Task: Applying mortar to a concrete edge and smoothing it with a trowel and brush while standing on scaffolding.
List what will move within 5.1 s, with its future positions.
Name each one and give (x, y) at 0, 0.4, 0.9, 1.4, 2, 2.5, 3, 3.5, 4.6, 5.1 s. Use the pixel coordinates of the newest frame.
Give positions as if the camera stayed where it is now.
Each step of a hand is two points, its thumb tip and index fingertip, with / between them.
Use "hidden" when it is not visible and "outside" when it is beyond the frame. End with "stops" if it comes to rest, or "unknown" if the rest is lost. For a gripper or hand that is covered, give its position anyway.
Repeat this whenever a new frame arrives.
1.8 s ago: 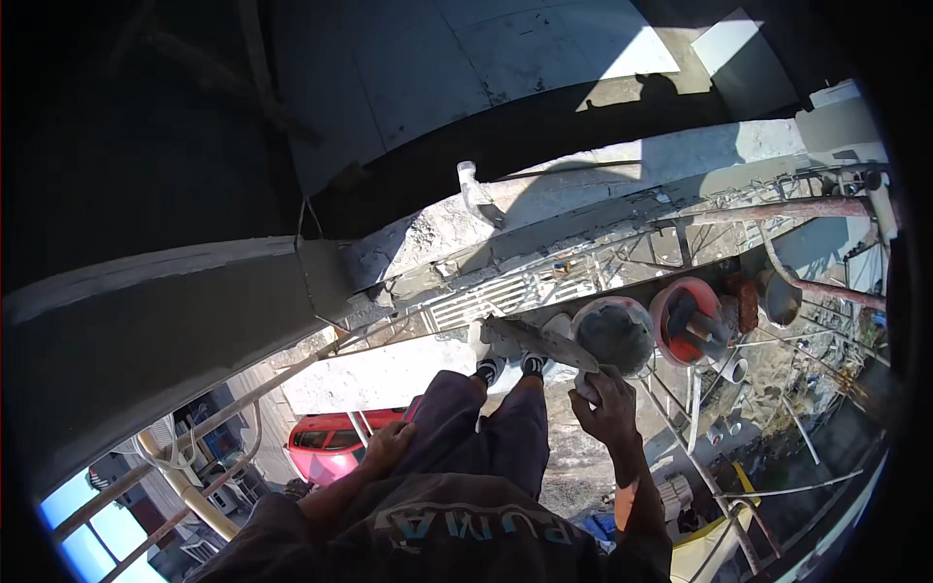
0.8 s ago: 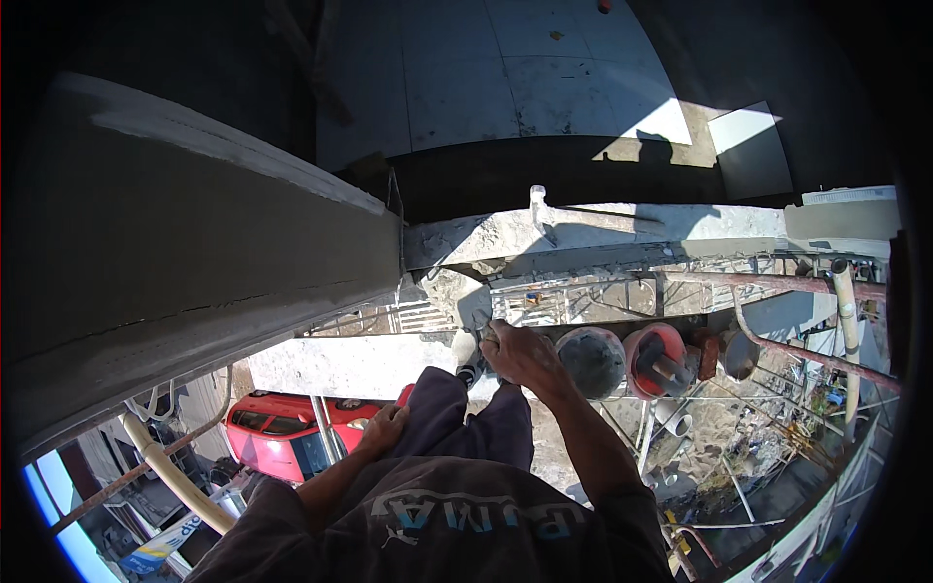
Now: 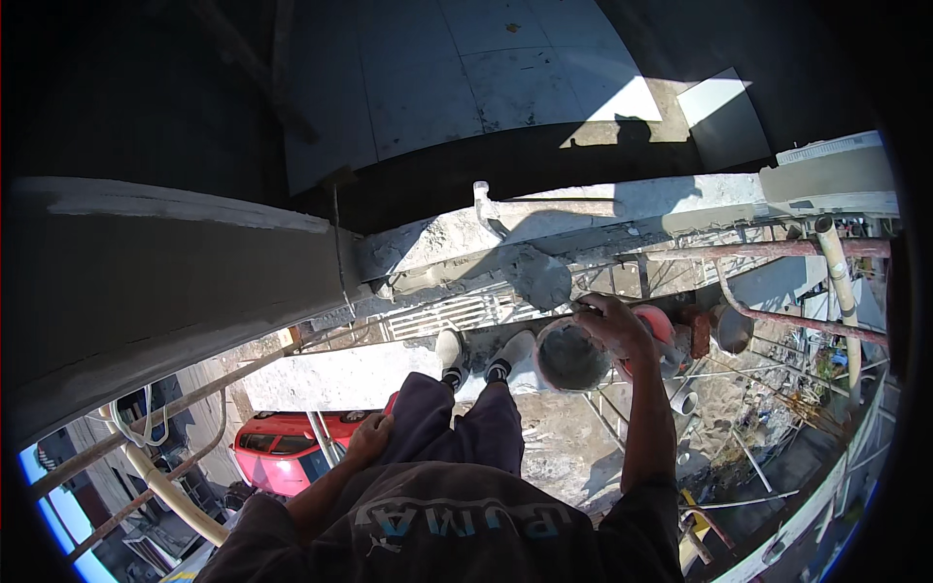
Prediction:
steel trowel with wooden handle: (541, 280) (603, 278) (437, 304) (449, 291) (617, 298) (564, 372) (541, 363) (586, 367) (628, 294) (649, 258)
left hand: (390, 417)/(385, 418) (390, 416)/(384, 420) (386, 420)/(383, 425) (383, 422)/(381, 424) (421, 389)/(416, 376) (532, 195)/(513, 157) (594, 195)/(570, 153) (591, 204)/(567, 169) stops
right hand: (580, 317)/(575, 315) (621, 325)/(620, 325) (481, 338)/(483, 316) (497, 312)/(503, 305) (623, 355)/(623, 350) (556, 389)/(563, 390) (538, 381)/(539, 382) (576, 401)/(585, 389) (650, 348)/(656, 332) (672, 300)/(674, 296)

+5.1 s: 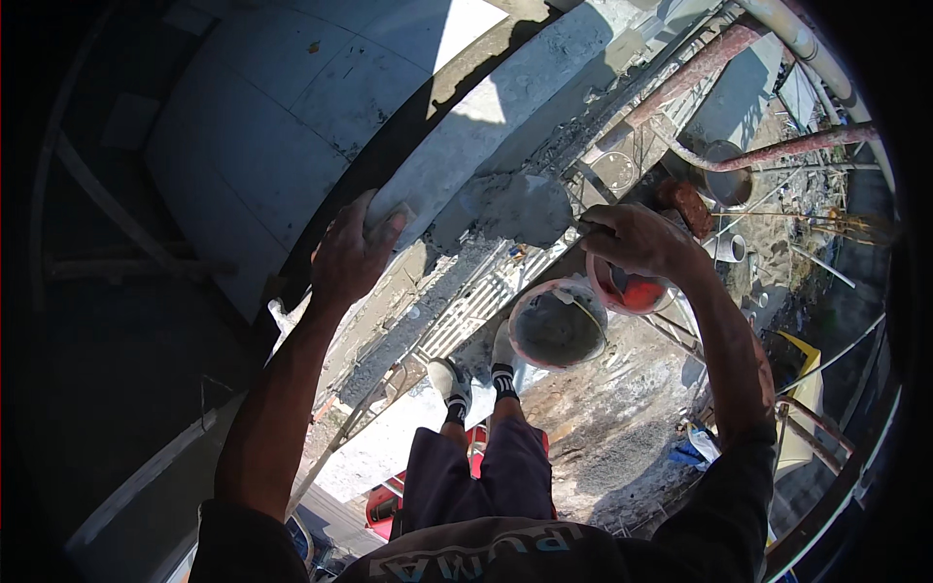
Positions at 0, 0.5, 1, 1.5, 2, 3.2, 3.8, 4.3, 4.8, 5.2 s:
steel trowel with wooden handle: (528, 211) (615, 160) (481, 259) (543, 354) (506, 234) (463, 295) (455, 280) (449, 305) (443, 294) (459, 312)
left hand: (400, 221)/(369, 194) (400, 218)/(372, 191) (393, 210)/(368, 187) (377, 201)/(361, 188) (384, 206)/(363, 186) (377, 197)/(362, 183) (371, 195)/(362, 186) (372, 199)/(362, 184) (371, 199)/(357, 182) (372, 201)/(354, 182)
right hand: (591, 244)/(595, 232) (636, 218)/(636, 226) (466, 294)/(461, 294) (508, 395)/(523, 388) (479, 307)/(474, 305) (452, 353)/(433, 347) (457, 335)/(433, 332) (455, 358)/(435, 357) (462, 353)/(437, 352) (473, 363)/(460, 371)

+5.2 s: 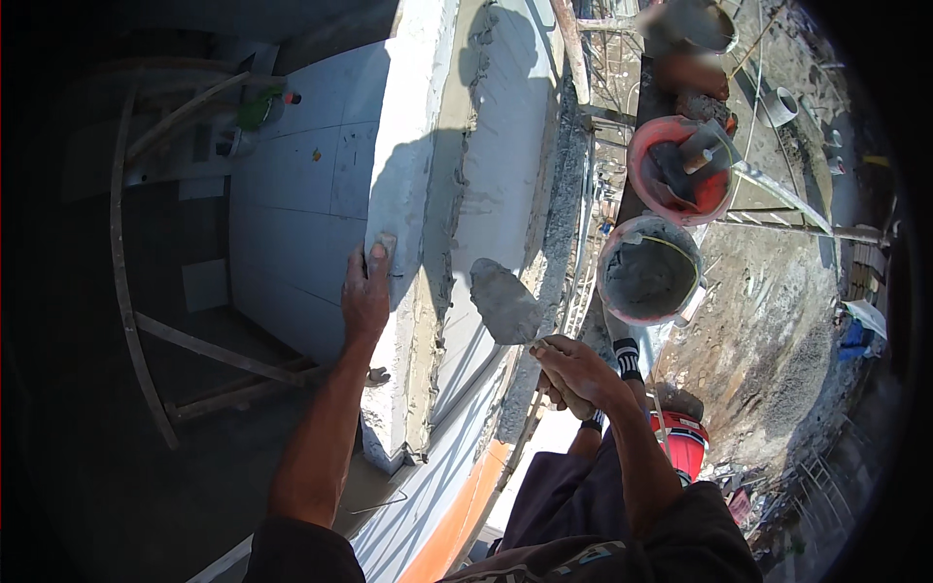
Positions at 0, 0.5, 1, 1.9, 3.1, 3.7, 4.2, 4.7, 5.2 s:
steel trowel with wooden handle: (506, 305) (477, 175) (466, 247) (660, 295) (555, 11) outside outside (494, 5) (508, 16)
left hand: (374, 249)/(365, 242) (388, 249)/(373, 244) (396, 249)/(377, 241) (349, 268)/(350, 261) (398, 264)/(377, 249) stops
right hand: (540, 349)/(536, 362) (489, 245)/(491, 254) (462, 316)/(481, 315) (653, 314)/(662, 313) (502, 93)/(538, 85) outside/(490, 4) outside (521, 23)/(518, 42) (531, 53)/(531, 76)

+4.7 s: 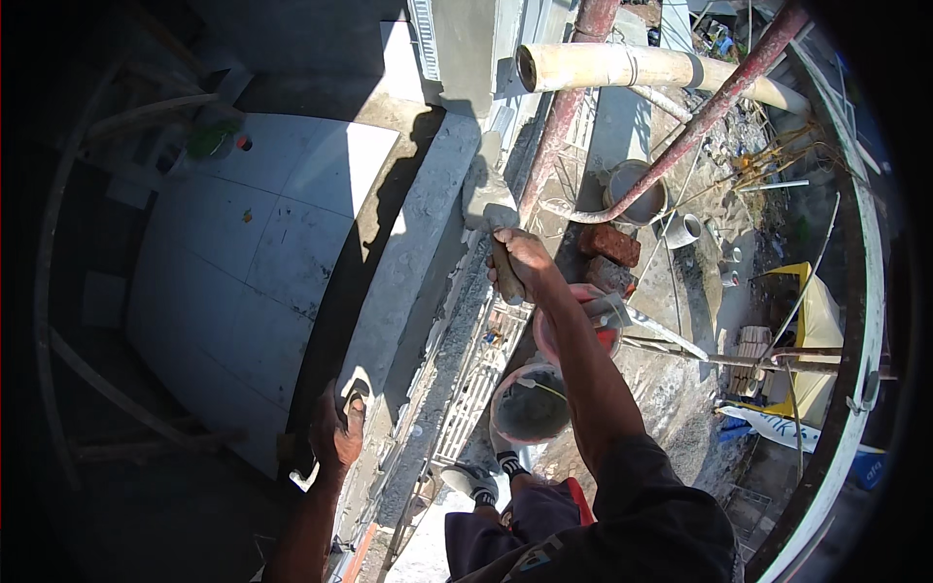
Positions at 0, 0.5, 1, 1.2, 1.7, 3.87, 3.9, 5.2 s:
steel trowel with wooden handle: (490, 203) (500, 226) (500, 164) (500, 168) (486, 243) (464, 276) (459, 283) (504, 179)
right hand: (505, 232)/(494, 240) (506, 270)/(498, 283) (503, 195)/(502, 198) (491, 223)/(499, 208) (508, 276)/(507, 287) (472, 315)/(466, 330) (469, 325)/(463, 338) (493, 230)/(496, 223)

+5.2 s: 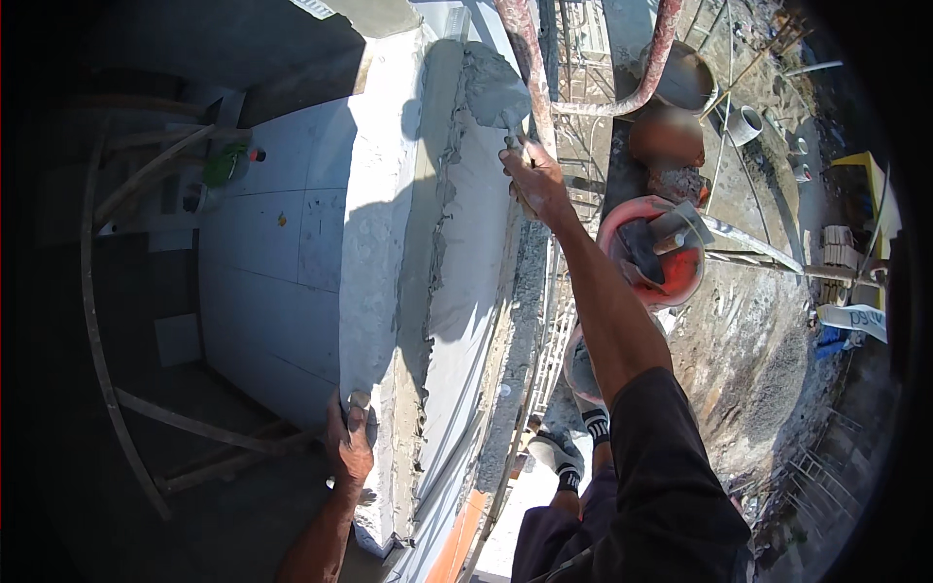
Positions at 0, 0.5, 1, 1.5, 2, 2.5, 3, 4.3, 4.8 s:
steel trowel with wooden handle: (494, 90) (486, 148) (476, 180) (487, 208) (507, 141) (510, 133) (500, 165) (504, 312) (514, 209)
left hand: (356, 410)/(339, 386) (351, 411)/(337, 387) (354, 410)/(339, 382) (349, 402)/(337, 381) (348, 403)/(338, 382) (347, 402)/(338, 383) (350, 400)/(338, 381) (363, 392)/(346, 373) (376, 388)/(352, 370)
right hand: (500, 156)/(508, 146) (490, 216)/(500, 198) (477, 256)/(484, 236) (513, 273)/(510, 257) (532, 198)/(527, 196) (563, 185)/(562, 161) (520, 249)/(532, 216) (513, 393)/(515, 370) (434, 326)/(482, 297)

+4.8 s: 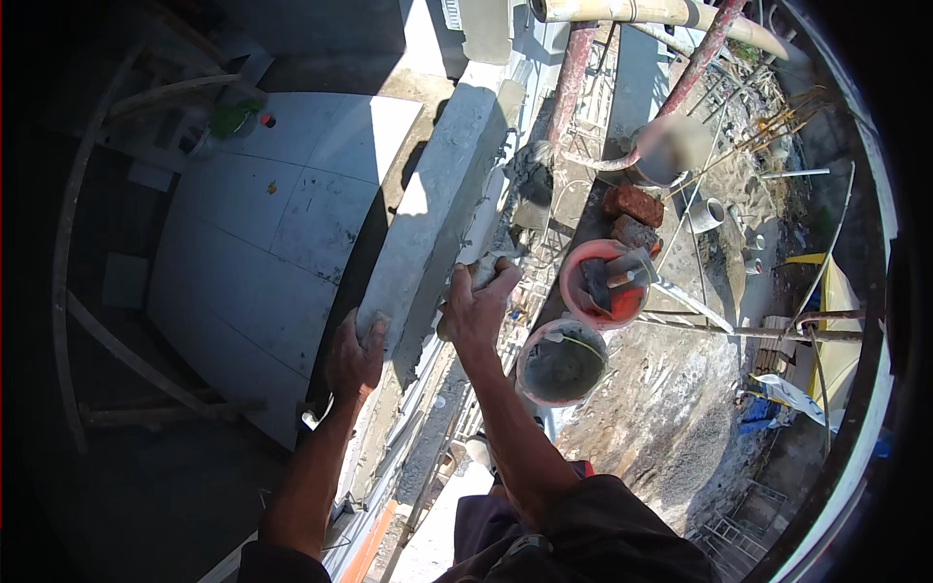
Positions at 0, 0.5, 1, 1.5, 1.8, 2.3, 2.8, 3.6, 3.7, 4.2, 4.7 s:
steel trowel with wooden handle: (531, 201) (502, 184) (455, 265) (491, 176) (454, 276) (535, 359) (561, 399) (554, 371) (553, 375) (556, 390) (538, 395)
left hand: (375, 327)/(349, 313) (375, 333)/(349, 315) (374, 336)/(348, 319) (372, 332)/(348, 317) (374, 334)/(346, 317) (378, 328)/(350, 311) (372, 322)/(346, 310) (342, 321)/(332, 314) (343, 319)/(334, 313) (377, 324)/(352, 313) (385, 322)/(356, 310)
right hand: (455, 268)/(489, 260) (516, 226)/(508, 229) (461, 317)/(455, 325) (496, 220)/(492, 231) (472, 329)/(467, 337) (531, 424)/(536, 409) (553, 428)/(561, 427) (552, 391)/(556, 389) (555, 395)/(560, 393) (581, 419)/(581, 409) (572, 433)/(573, 415)

